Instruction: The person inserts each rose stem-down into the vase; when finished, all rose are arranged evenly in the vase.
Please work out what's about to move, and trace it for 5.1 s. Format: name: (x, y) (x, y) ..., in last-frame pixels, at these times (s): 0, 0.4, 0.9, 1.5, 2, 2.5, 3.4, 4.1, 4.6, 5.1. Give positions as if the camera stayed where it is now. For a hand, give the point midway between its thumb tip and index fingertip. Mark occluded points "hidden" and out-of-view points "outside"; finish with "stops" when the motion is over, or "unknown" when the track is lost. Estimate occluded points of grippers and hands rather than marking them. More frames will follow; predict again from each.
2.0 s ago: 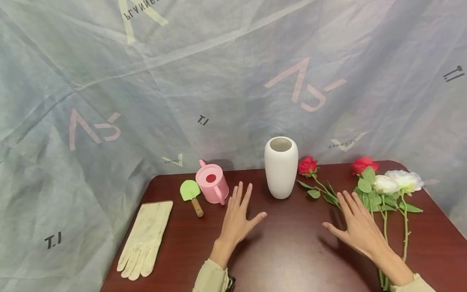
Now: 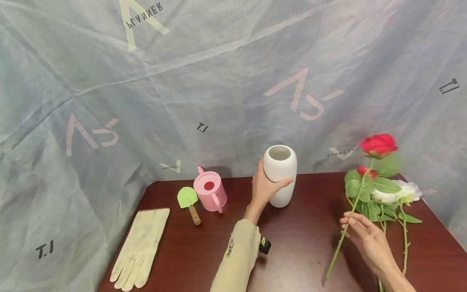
red rose: (379, 145) (434, 164) (462, 168) (466, 161) (465, 145) (451, 108) (411, 85) (366, 71) (270, 107) (272, 111)
right hand: (349, 218) (357, 211) (364, 197) (363, 171) (357, 147) (331, 138) (308, 139) (294, 144) (283, 154) (332, 188)

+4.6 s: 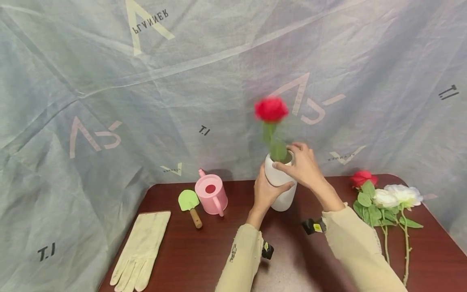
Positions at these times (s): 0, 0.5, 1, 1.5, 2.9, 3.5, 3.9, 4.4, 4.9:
red rose: (363, 178) (363, 178) (363, 178) (363, 178) (386, 166) (425, 172) (466, 187) (456, 193) (454, 169)
right hand: (284, 156) (332, 191) (396, 235) (378, 237) (362, 227) (365, 220) (375, 206) (364, 188) (348, 165)

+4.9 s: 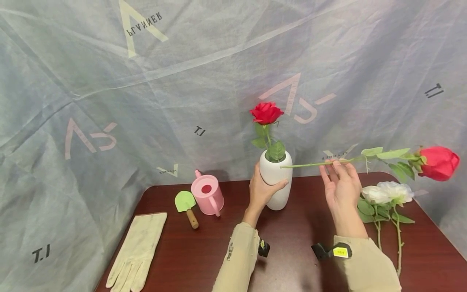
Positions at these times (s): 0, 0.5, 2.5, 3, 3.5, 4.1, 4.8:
red rose: (439, 163) (436, 135) (294, 126) stops
cream-white rose: (374, 194) (374, 194) (374, 194) (374, 195) (399, 175) (440, 165) (444, 164)
right hand: (339, 162) (328, 147) (384, 235) (378, 236) (375, 216) (371, 183) (357, 156)

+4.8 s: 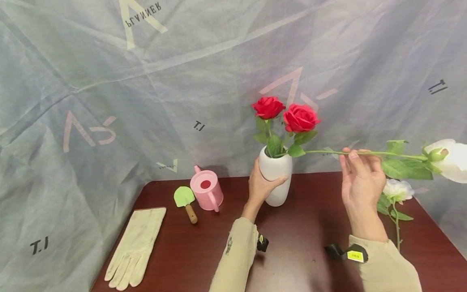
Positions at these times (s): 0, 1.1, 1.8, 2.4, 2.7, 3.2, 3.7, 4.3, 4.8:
cream-white rose: (448, 160) (449, 171) (411, 139) (373, 127) (354, 121) (371, 121) (454, 144) (452, 170) (399, 134)
right hand: (358, 153) (353, 154) (323, 148) (306, 145) (299, 145) (305, 142) (363, 139) (374, 153) (316, 146)

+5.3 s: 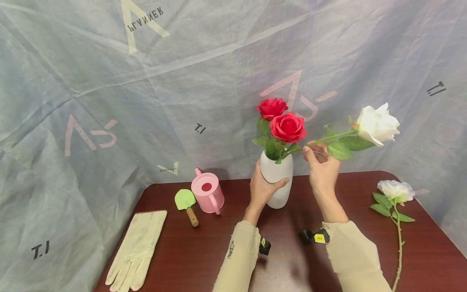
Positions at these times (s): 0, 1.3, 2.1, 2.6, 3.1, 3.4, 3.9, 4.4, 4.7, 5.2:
cream-white rose: (377, 124) (340, 104) stops
lavender-white rose: (396, 191) (396, 191) (396, 191) (392, 191) (388, 191) (382, 191) (400, 182) (461, 203) (460, 189) (445, 165)
right hand: (308, 145) (299, 154) unknown

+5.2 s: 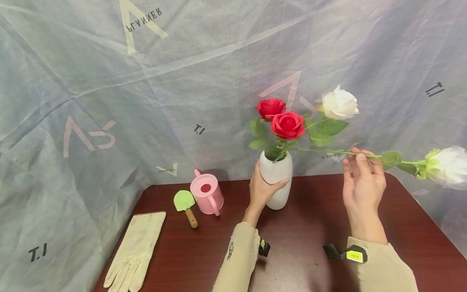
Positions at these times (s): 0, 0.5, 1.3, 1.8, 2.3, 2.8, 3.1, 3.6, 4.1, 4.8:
lavender-white rose: (448, 166) (444, 155) (451, 197) (452, 203) (446, 197) (445, 188) (437, 181) (394, 152) (437, 146) (408, 154)
right hand: (363, 153) (354, 147) (416, 178) (426, 176) (410, 169) (369, 155) (350, 151) (321, 149) (356, 134) (326, 148)

